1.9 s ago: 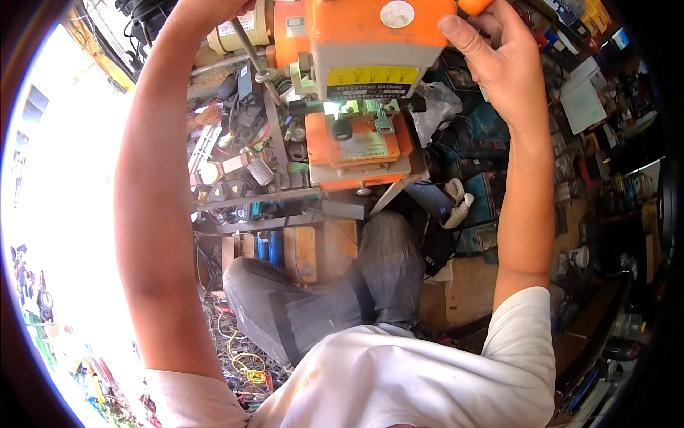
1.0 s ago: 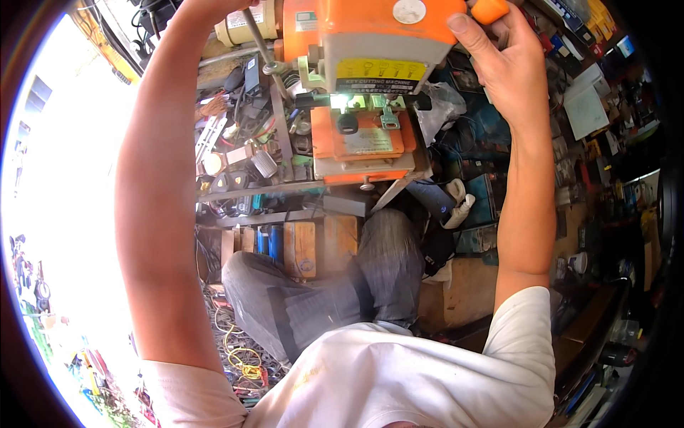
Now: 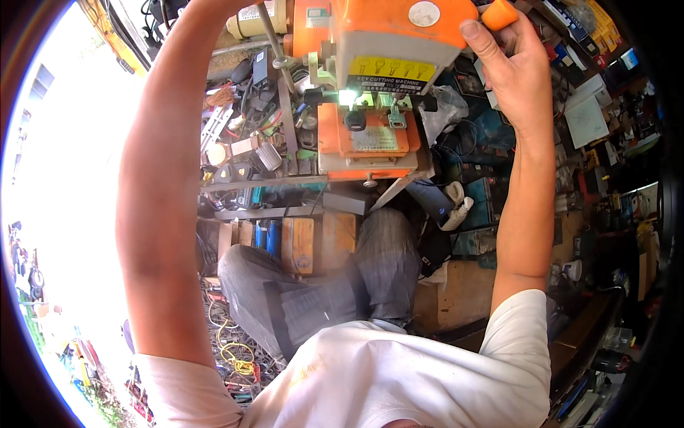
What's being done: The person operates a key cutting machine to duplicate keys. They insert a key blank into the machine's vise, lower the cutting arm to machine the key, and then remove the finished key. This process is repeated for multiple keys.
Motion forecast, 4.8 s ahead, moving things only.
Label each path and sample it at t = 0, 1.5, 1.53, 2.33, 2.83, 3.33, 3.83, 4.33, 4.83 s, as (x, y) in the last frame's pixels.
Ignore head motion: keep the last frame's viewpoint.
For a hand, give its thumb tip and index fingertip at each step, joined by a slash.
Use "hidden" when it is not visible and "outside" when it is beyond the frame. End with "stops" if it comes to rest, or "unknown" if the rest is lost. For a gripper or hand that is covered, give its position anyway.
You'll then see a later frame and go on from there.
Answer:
right hand: (458, 18)/(479, 14) (445, 14)/(461, 10) (446, 16)/(462, 12) (449, 22)/(466, 19) (460, 29)/(467, 20) (458, 29)/(466, 15) (460, 26)/(468, 18) (462, 29)/(474, 30) (460, 28)/(475, 34)

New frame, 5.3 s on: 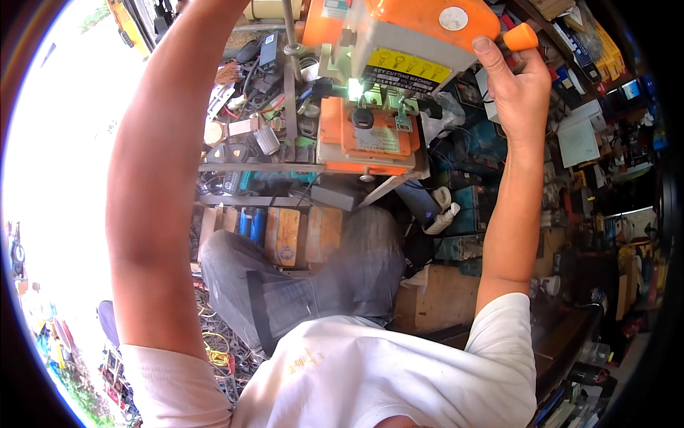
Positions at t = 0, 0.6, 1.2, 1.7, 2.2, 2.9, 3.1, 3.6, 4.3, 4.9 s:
short feed lever with orange knob: (520, 39) (511, 15) (519, 31) (519, 30) (518, 29) (516, 22) (510, 12) (523, 42) (513, 15) (509, 10)
left hand: outside outside outside outside outside outside outside outside outside (336, 18)/(348, 12)
right hand: (477, 38)/(491, 45) (480, 36)/(481, 26) (479, 38)/(484, 32) (477, 38)/(483, 35) (477, 39)/(485, 34) (475, 37)/(480, 21) (478, 37)/(478, 21) (477, 41)/(484, 40) (478, 41)/(482, 29) (416, 196)/(418, 184)

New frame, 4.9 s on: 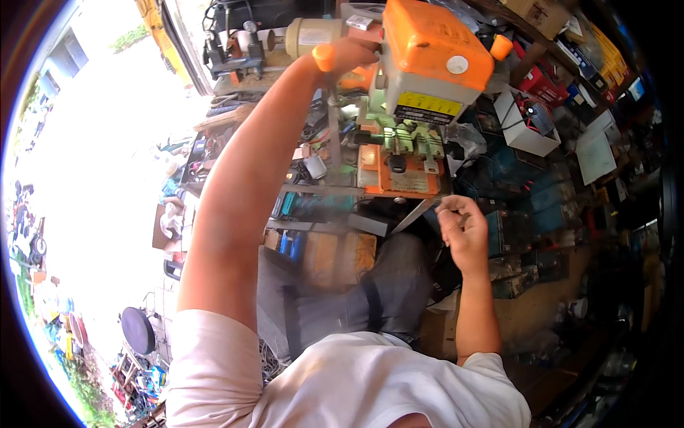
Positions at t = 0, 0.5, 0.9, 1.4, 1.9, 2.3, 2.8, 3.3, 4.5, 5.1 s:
left hand: (369, 63)/(379, 56) (309, 225)/(312, 217) (328, 275)/(329, 275) (299, 263)/(299, 259) (234, 210)/(233, 202) (230, 171)/(227, 163) (230, 114)/(232, 108) (230, 96)/(230, 89) (365, 142)/(366, 128) (367, 147)/(372, 129)
right hand: (442, 215)/(444, 205) (361, 277)/(351, 275) (338, 278)/(337, 278) (364, 264)/(363, 264) (344, 242)/(346, 230) (308, 168)/(309, 145) (304, 163)/(308, 141) (302, 160)/(307, 139) (419, 168)/(415, 156) (417, 171)/(417, 163)

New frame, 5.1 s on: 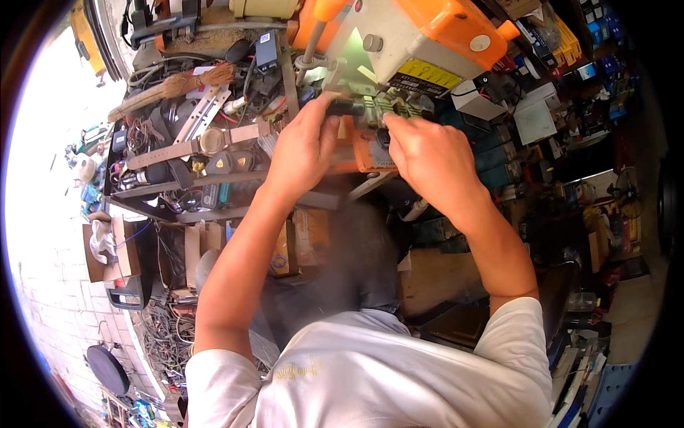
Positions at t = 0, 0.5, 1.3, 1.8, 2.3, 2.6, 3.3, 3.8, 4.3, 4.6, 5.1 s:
black-headed key: (384, 135) (378, 127) (384, 122) (381, 135) (379, 147) (361, 113) (405, 125) (379, 141) (375, 136) (373, 134) (382, 122)
small dark metal file: hidden hidden hidden hidden (385, 159) (375, 135) (434, 145) hidden hidden hidden hidden
black vise clamp knob: (340, 107) (336, 104) (339, 102) (339, 103) (337, 101) (331, 102) (317, 103) (330, 103) (333, 106) (324, 107) (314, 99)
left hand: (332, 116)/(336, 96) (335, 121)/(335, 95) (336, 121)/(335, 93) (333, 123)/(335, 94) (344, 96)/(338, 98) (314, 103)/(334, 104) (321, 106)/(312, 91) (328, 93)/(327, 90) (331, 107)/(327, 99) (327, 102)/(316, 107) (314, 116)/(311, 92)
right hand: (399, 143)/(398, 135) (393, 122)/(396, 120) (391, 126)/(392, 118) (388, 109)/(389, 106) (384, 156)/(384, 139) (365, 123)/(365, 110) (400, 140)/(407, 124) (380, 159)/(381, 151) (371, 152)/(381, 105) (371, 155)/(374, 102) (461, 99)/(452, 84)

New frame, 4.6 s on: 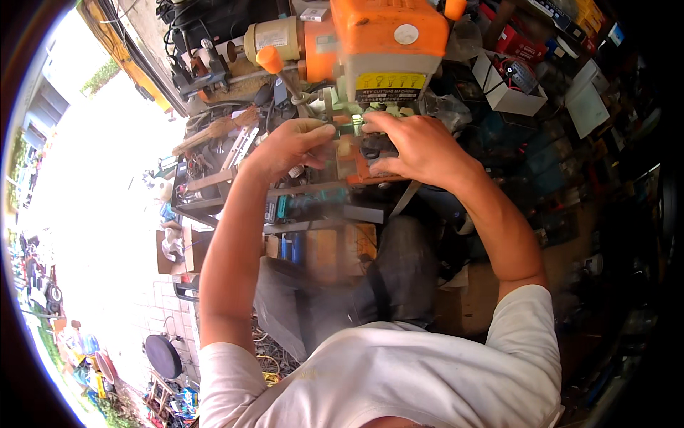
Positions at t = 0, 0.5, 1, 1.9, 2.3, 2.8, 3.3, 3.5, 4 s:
black-headed key: (371, 149) (367, 135) stops
short feed lever with orange knob: (455, 7) (455, 7) (450, 8) (461, 16) (467, 22) stops
long steel lever with orange knob: (278, 71) (278, 71) (278, 71) (285, 53) (282, 58) stops
small dark metal file: hidden hidden (445, 25) (459, 24) (467, 30) stops
black vise clamp knob: (333, 132) (322, 126) (330, 118) stops
left hand: (333, 127)/(333, 132) (329, 140)/(320, 121) (329, 16)/(343, 24) outside (316, 6)/(307, 9) (345, 1)/outside (338, 1)/outside stops
right hand: (376, 168)/(370, 119) (428, 98)/(421, 85) (418, 42)/outside (423, 40)/(446, 12) (428, 37)/(457, 18) stops

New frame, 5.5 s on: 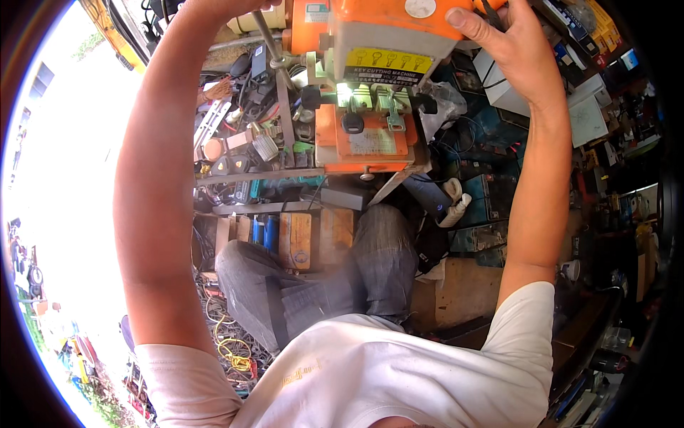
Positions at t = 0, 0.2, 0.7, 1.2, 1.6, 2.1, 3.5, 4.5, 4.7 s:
right hand: (438, 10)/outside (437, 12)/outside (440, 12)/(478, 6) (442, 10)/(483, 19) (444, 9)/(480, 16) (442, 13)/(482, 15) (442, 10)/(477, 7) (444, 8)/(481, 11) (443, 8)/(483, 13)

